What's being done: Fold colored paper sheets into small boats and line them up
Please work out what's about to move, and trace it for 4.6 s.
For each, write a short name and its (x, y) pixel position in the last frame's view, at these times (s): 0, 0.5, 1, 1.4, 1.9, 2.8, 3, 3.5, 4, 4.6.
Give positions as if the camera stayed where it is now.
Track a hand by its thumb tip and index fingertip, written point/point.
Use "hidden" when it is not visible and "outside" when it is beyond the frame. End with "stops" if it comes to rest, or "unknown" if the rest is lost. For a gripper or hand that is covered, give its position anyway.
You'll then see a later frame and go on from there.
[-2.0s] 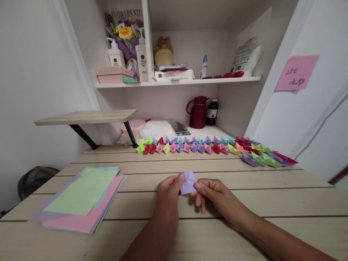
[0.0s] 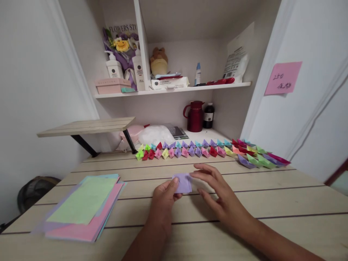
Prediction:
folded lavender paper: (183, 183) (192, 194) (191, 203) (195, 205) stops
left hand: (180, 179)/(183, 186) (189, 189)/(188, 199) (182, 197)/(185, 194) (194, 215)/(194, 204) (188, 202)/(192, 207) (186, 212)/(193, 197) (186, 213)/(192, 201) (177, 218)/(190, 200) (190, 206)/(186, 198) (190, 207)/(191, 201)
right hand: (203, 188)/(192, 177) (197, 190)/(193, 182) (199, 200)/(194, 202) (208, 213)/(196, 203) (197, 197)/(198, 203) (193, 193)/(195, 197) (194, 194)/(195, 197) (200, 195)/(195, 192) (197, 201)/(197, 200) (199, 206)/(198, 205)

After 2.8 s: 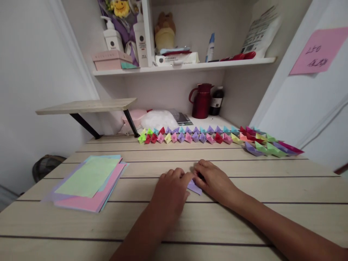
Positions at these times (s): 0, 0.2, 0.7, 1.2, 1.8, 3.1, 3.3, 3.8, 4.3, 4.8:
folded lavender paper: (193, 186) (193, 187) (195, 186) (195, 185) (194, 188) (199, 191) (199, 192) (199, 189) stops
left hand: (187, 192)/(194, 179) (186, 193)/(193, 183) (177, 197)/(191, 182) (190, 188)/(187, 180) (190, 188)/(192, 183) (190, 184)/(191, 189) (189, 184)/(190, 186) (188, 184)/(190, 182) (187, 183)/(184, 179) (188, 184)/(186, 177)
right hand: (195, 176)/(196, 179) (195, 177)/(196, 179) (201, 177)/(196, 175) (198, 183)/(198, 182) (199, 188)/(199, 187) (201, 182)/(200, 181) (202, 183)/(201, 179) (201, 182)/(201, 182) (199, 181)/(195, 182) (198, 183)/(193, 180)

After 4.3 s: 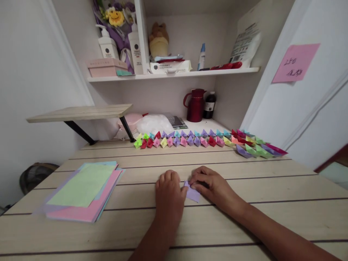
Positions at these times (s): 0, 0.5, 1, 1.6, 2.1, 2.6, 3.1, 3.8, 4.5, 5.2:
folded lavender paper: (191, 192) (191, 192) (195, 195) (196, 196) (193, 180) (195, 176) (196, 170) (192, 182) (189, 185) (189, 181)
left hand: (183, 187)/(180, 184) (184, 188)/(182, 181) (187, 192)/(185, 185) (189, 192)/(187, 192) (187, 178)/(190, 181) (189, 175)/(192, 180) (190, 177)/(191, 178) (184, 181)/(190, 184) (186, 192)/(192, 194) (183, 182)/(183, 186)
right hand: (194, 185)/(191, 186) (193, 187)/(188, 184) (195, 188)/(189, 183) (194, 189)/(190, 186) (192, 184)/(191, 181) (196, 172)/(195, 187) (191, 177)/(192, 177) (198, 181)/(195, 184) (196, 191)/(196, 193) (192, 177)/(193, 183)

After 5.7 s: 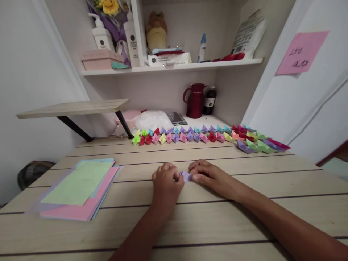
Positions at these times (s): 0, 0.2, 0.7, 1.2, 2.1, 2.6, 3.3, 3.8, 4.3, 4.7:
folded lavender paper: (186, 176) (186, 177) (186, 178) (183, 179) (188, 175) (187, 176) (180, 178) (182, 179) (186, 166) (190, 166)
left hand: (179, 178)/(178, 182) (179, 177)/(178, 182) (180, 179)/(180, 181) (174, 174)/(178, 170) (180, 182)/(187, 179) (188, 197)/(186, 178) (178, 193)/(175, 177) (180, 189)/(175, 172) (182, 171)/(185, 171) (183, 170)/(189, 170)
right hand: (192, 175)/(191, 180) (191, 173)/(192, 180) (188, 171)/(191, 175) (185, 173)/(191, 175) (192, 174)/(197, 173) (193, 173)/(181, 169) (187, 177)/(179, 175) (189, 177)/(187, 178) (190, 174)/(187, 155) (188, 169)/(189, 170)

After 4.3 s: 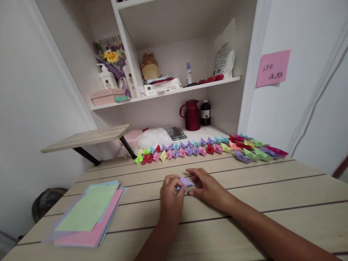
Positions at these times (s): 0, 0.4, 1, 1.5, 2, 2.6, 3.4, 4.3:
left hand: (183, 190)/(185, 189) (183, 188)/(189, 188) (182, 187)/(185, 188) (179, 185)/(179, 177) (186, 187)/(187, 189) (190, 186)/(192, 184) (178, 186)/(181, 181) (187, 184)/(186, 183)
right hand: (191, 192)/(186, 172) (187, 187)/(188, 188) (187, 187)/(192, 190) (186, 185)/(189, 194) (188, 183)/(190, 185) (191, 180)/(193, 184) (185, 185)/(181, 174) (189, 181)/(184, 180)

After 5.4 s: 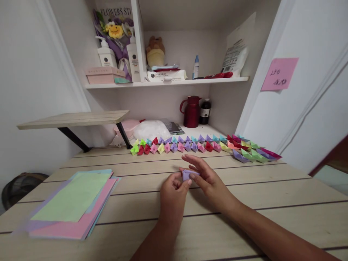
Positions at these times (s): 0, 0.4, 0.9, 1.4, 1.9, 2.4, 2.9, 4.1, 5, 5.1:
folded lavender paper: (188, 175) (186, 176) (186, 176) (186, 176) (189, 176) (188, 179) (188, 182) (184, 184) (180, 181) (181, 181)
left hand: (190, 180)/(186, 176) (185, 173)/(185, 180) (184, 173)/(183, 181) (183, 171)/(183, 180) (187, 173)/(188, 183) (184, 174)/(190, 173) (178, 171)/(188, 176) (182, 173)/(181, 171) (176, 173)/(175, 169) (176, 174)/(175, 169)
right hand: (191, 173)/(187, 157) (191, 173)/(185, 159) (190, 177)/(182, 166) (189, 180)/(182, 168) (192, 180)/(186, 178) (191, 176)/(188, 175) (193, 180)/(186, 179) (188, 177)/(185, 164) (188, 171)/(186, 190) (188, 171)/(186, 188)

